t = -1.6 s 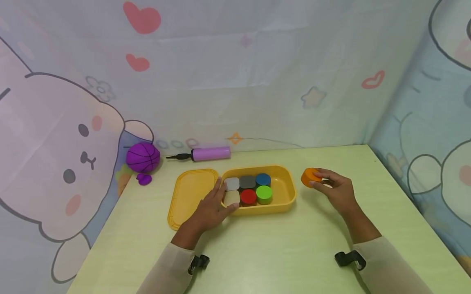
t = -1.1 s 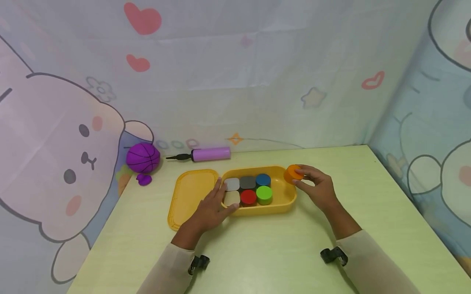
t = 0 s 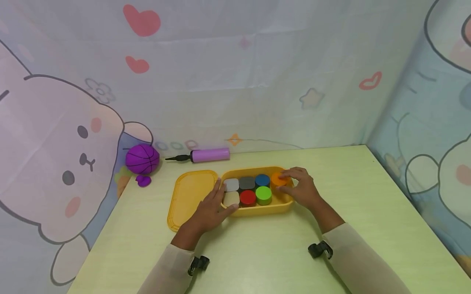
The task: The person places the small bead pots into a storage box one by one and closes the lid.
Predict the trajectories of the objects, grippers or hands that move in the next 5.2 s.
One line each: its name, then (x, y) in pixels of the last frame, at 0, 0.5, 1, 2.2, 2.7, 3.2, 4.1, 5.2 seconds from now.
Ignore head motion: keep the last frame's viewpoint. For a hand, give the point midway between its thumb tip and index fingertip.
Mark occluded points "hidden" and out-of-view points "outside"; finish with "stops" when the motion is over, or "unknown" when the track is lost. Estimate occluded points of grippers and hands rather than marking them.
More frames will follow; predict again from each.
right hand: (274, 180) (274, 184) (274, 187) (271, 180) (262, 180) (241, 195) (215, 225) (208, 225)

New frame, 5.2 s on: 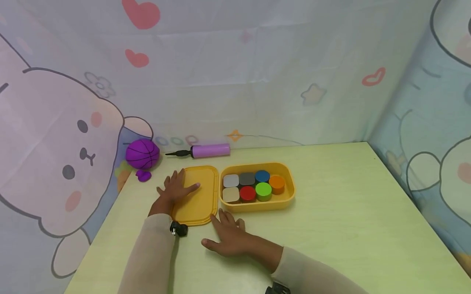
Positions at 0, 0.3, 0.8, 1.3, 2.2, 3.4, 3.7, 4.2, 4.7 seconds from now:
yellow box lid: (196, 195) (196, 195) (195, 195) (190, 192) (198, 176) (236, 166) (242, 163) (249, 161) (253, 162)
right hand: (207, 221) (206, 220) (203, 220) (201, 218) (215, 194) (266, 161) (274, 157) (278, 149) (282, 148)

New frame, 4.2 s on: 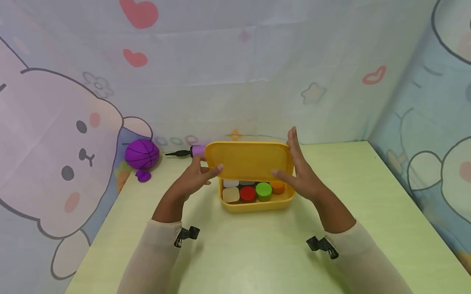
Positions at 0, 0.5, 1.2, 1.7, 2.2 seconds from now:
yellow box lid: (249, 161) (253, 162) (255, 170) (256, 177) (256, 180)
left hand: (216, 162) (218, 158) (225, 172) (228, 180) (230, 183)
right hand: (278, 149) (282, 148) (276, 171) (275, 178) (273, 184)

